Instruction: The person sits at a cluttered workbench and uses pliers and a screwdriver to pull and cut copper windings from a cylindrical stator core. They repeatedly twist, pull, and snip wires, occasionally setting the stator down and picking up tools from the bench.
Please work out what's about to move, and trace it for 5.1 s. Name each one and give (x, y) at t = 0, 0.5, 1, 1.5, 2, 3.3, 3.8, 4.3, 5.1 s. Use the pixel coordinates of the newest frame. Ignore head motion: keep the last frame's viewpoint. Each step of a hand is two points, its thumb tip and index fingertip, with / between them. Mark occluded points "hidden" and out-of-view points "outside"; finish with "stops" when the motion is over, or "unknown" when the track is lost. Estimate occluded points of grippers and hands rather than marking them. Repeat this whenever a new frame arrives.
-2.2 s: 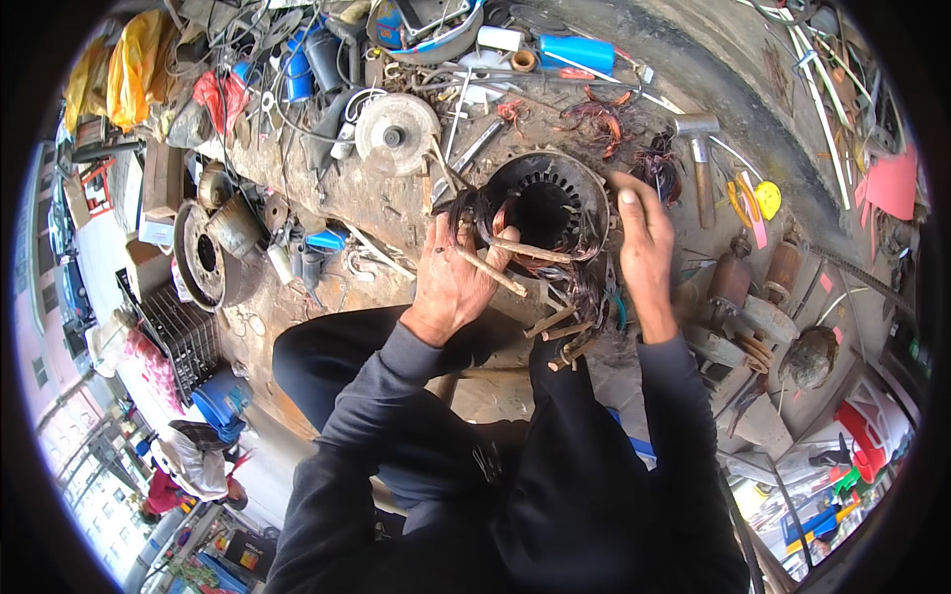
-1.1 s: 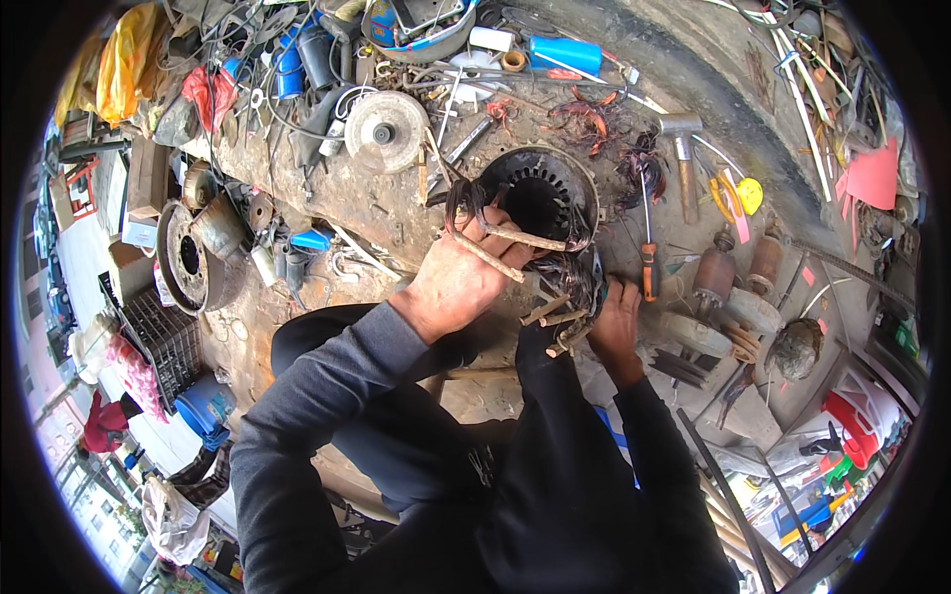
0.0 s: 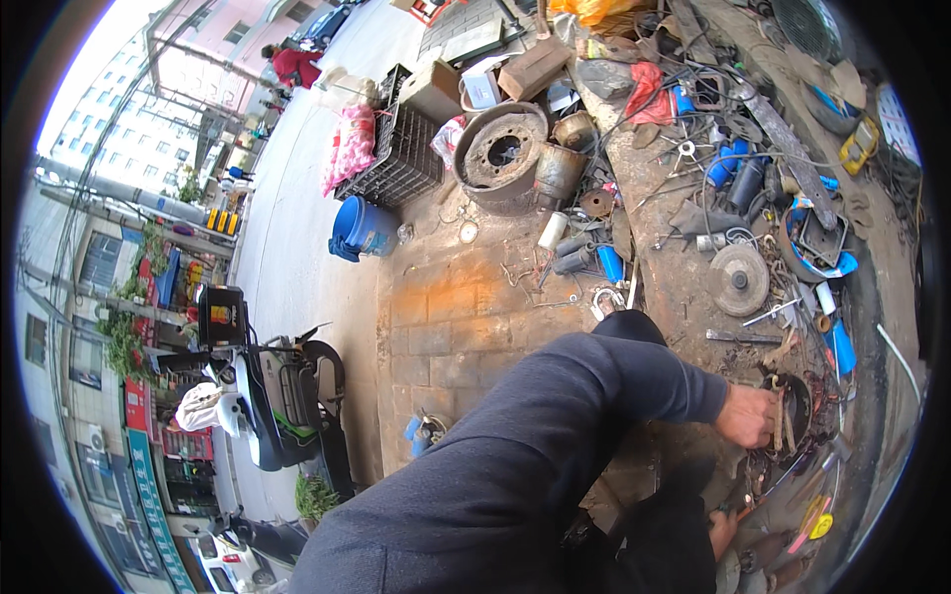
cylindrical stator core with copper windings: (792, 408) (777, 433) stops
teal-handled long-nose pliers: hidden hidden (714, 533) (735, 514) (737, 514) (723, 516) (725, 515) (727, 513) (730, 506)
left hand: (749, 445)/(756, 436) (739, 459)/(749, 455) (739, 450)/(752, 446) (749, 456)/(785, 440) (742, 452)/(764, 450) (742, 452)/(770, 457) (744, 450)/(761, 454) (741, 451)/(766, 454) (699, 455)/(709, 447)
right hand: (714, 510)/(720, 506) (698, 541)/(714, 531) (695, 541)/(706, 537) (717, 524)/(738, 515) (725, 527)/(731, 524) (712, 524)/(714, 527) (724, 520)/(730, 519) stops

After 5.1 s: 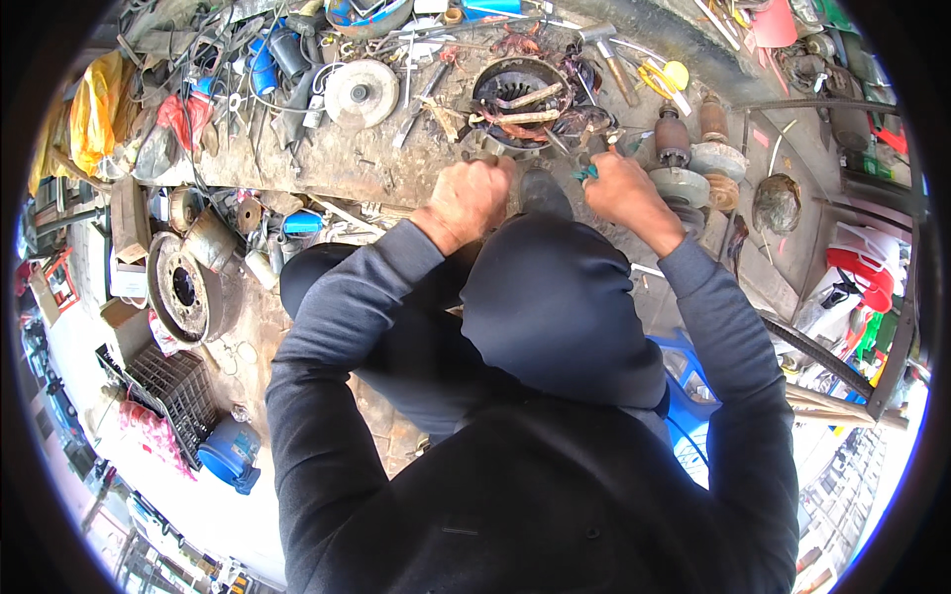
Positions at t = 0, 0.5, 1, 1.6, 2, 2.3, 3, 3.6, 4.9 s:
teal-handled long-nose pliers: (580, 166) (578, 191) (610, 190) (602, 202) (580, 194) (560, 158) (529, 112) (526, 119) (535, 127)
left hand: (503, 190)/(498, 177) (498, 171)/(500, 158) (503, 164)/(497, 151) (517, 159)/(535, 132) (542, 173)/(563, 144) (545, 125)/(544, 90) (470, 61)/(454, 76) (383, 98)/(379, 108) (436, 154)/(414, 144)
right hand: (597, 182)/(597, 175) (565, 184)/(579, 192) (600, 201)/(607, 207) (596, 219)/(603, 225) (576, 214)/(583, 214) (554, 168)/(567, 160) (525, 128)/(541, 118) (522, 137)/(536, 120) (528, 143)/(539, 129)

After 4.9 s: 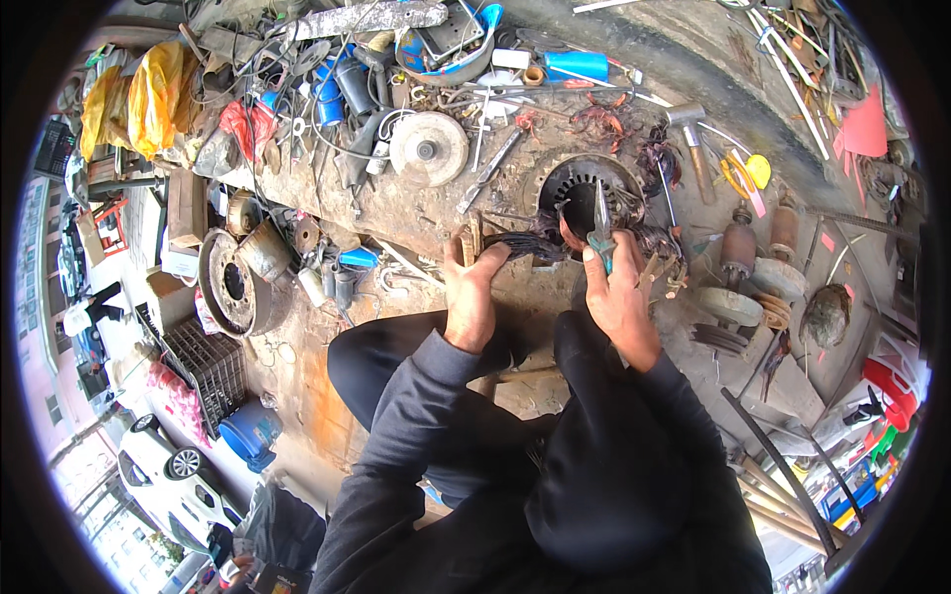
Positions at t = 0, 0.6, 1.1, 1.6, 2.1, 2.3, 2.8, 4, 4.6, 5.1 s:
cylindrical stator core with copper windings: (587, 203) (586, 206) (584, 211) (578, 214) (577, 207) (572, 202) (577, 193) (583, 190) (569, 193) (571, 193)
teal-handled long-nose pliers: (602, 235) (641, 328) (625, 310) (625, 311) (628, 306) (643, 249) (650, 189) (674, 279) (646, 280) (644, 261)
left hand: (496, 247)/(477, 226) (504, 273)/(488, 223) (519, 303)/(505, 244) (412, 213)/(411, 203) (568, 180)/(567, 150) (537, 192)/(537, 169) (541, 216)/(529, 186) (609, 307)/(575, 274) (616, 295)/(599, 267) (625, 299)/(610, 266)
right hand: (591, 252)/(606, 237) (622, 321)/(631, 313) (640, 286)/(628, 278) (640, 284)/(634, 276) (635, 274)/(638, 260) (647, 227)/(648, 220) (657, 154)/(649, 162) (666, 289)/(654, 272) (643, 300)/(646, 301) (636, 285)/(644, 284)

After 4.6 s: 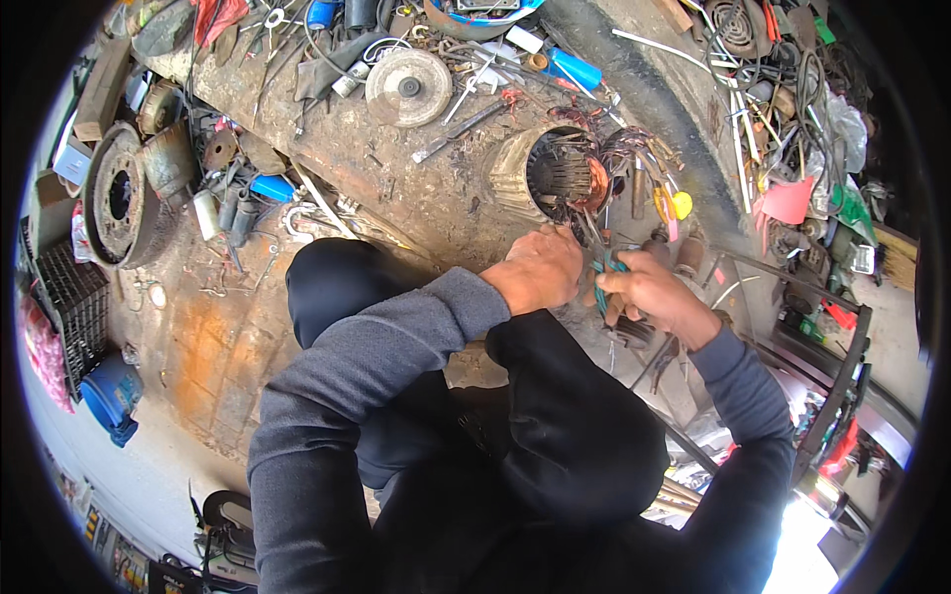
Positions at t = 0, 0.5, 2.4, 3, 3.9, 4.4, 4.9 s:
cylindrical stator core with copper windings: (547, 172) (546, 173) (551, 170) (551, 173) (574, 186) stops
teal-handled long-nose pliers: (603, 264) (597, 249) (576, 222) (579, 247) (610, 271) (606, 254) (596, 247)
left hand: (570, 273)/(554, 245) (577, 278)/(564, 247) (560, 263)/(546, 236) (556, 267)/(544, 242) (613, 147)/(588, 141) (616, 146)/(594, 135) (620, 151)/(595, 139)
right hand: (601, 280)/(597, 282) (588, 268)/(591, 269) (571, 252)/(587, 248) (565, 256)/(577, 251) (604, 271)/(604, 272) (611, 257)/(623, 268) (596, 255)/(612, 257)

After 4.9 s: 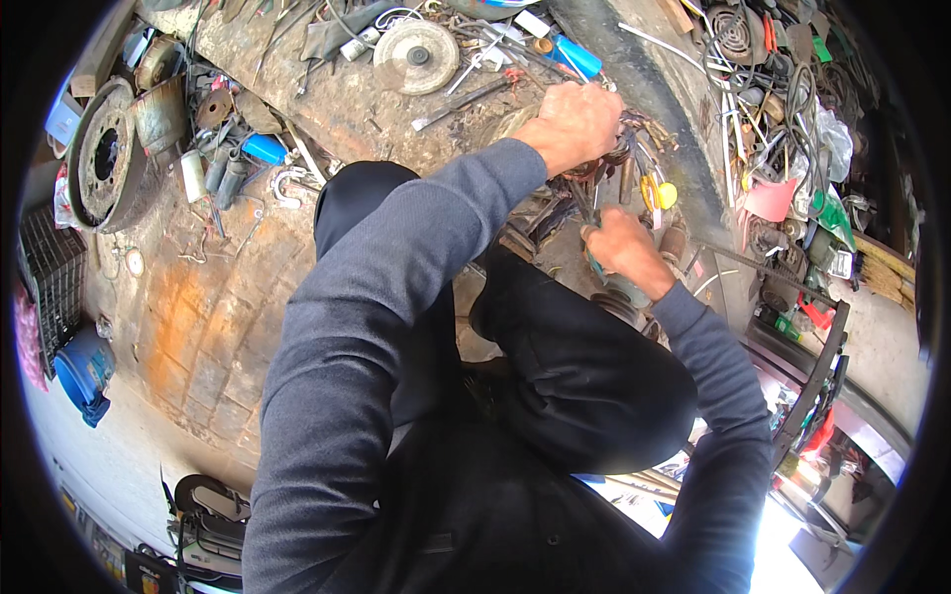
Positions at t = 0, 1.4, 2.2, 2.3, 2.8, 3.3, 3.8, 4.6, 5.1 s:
teal-handled long-nose pliers: (588, 223) (590, 216) (577, 209) (576, 209) (571, 204) (569, 236) (585, 232) (578, 229) (575, 235)
left hand: (619, 132)/(596, 120) (607, 138)/(596, 127) (615, 144)/(590, 127) (610, 143)/(586, 127) (602, 142)/(579, 129) (587, 141)/(573, 132) (586, 136)/(574, 127) (593, 145)/(581, 133) (589, 148)/(578, 135)
right hand: (589, 230)/(603, 234) (595, 233)/(606, 241) (575, 234)/(581, 235) (573, 234)/(581, 229) (571, 235)/(579, 228) (559, 231)/(561, 241) (579, 236)/(586, 237) (579, 218)/(585, 224) (573, 204)/(578, 204)

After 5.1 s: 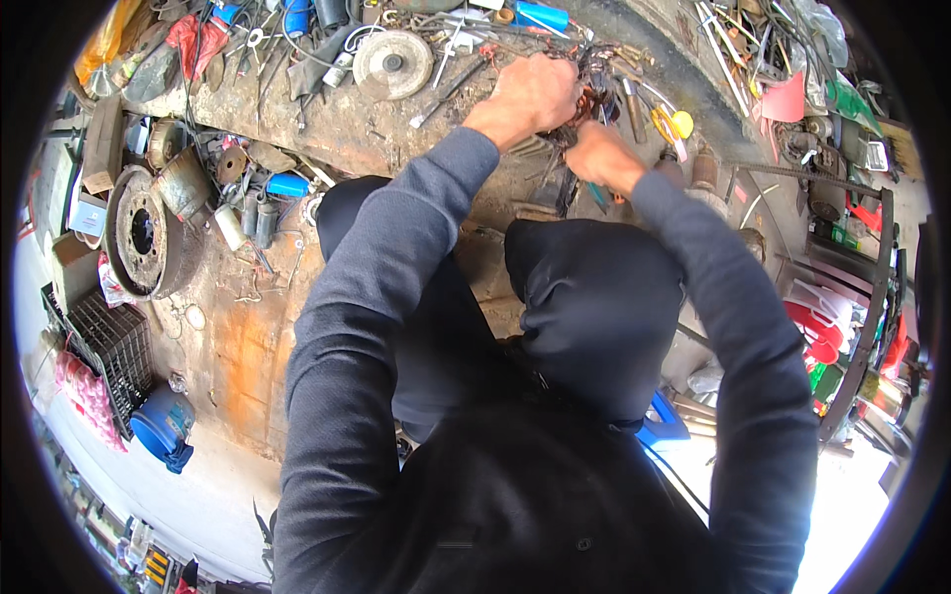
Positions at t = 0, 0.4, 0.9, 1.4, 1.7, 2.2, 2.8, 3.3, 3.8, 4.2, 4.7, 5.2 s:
cylindrical stator core with copper windings: (550, 119) (544, 109) (549, 103) (544, 100) (549, 101) (542, 101) stops
teal-handled long-nose pliers: (591, 181) (587, 171) (581, 169) (573, 172) (599, 170) (613, 180) (578, 148) (574, 155) (573, 169) (584, 157) (583, 134) (572, 124)
left hand: (572, 92)/(560, 84) (560, 92)/(552, 74) (519, 84)/(516, 68) (515, 83)/(510, 66) (509, 91)/(491, 82) (556, 146)/(539, 151) (568, 156)/(544, 152) (565, 157)/(545, 153) (567, 159)/(549, 159) (554, 154)/(539, 153) (562, 148)/(542, 145) (560, 151)/(541, 145)
right hand: (579, 151)/(586, 151) (583, 174)/(588, 188) (578, 196)/(584, 198) (571, 193)/(577, 185) (613, 186)/(615, 187) (608, 169)/(622, 181) (583, 168)/(591, 172) (579, 174)/(586, 180) (557, 179)/(571, 175) (597, 188)/(601, 188) (610, 155)/(608, 150) (605, 157)/(601, 147)

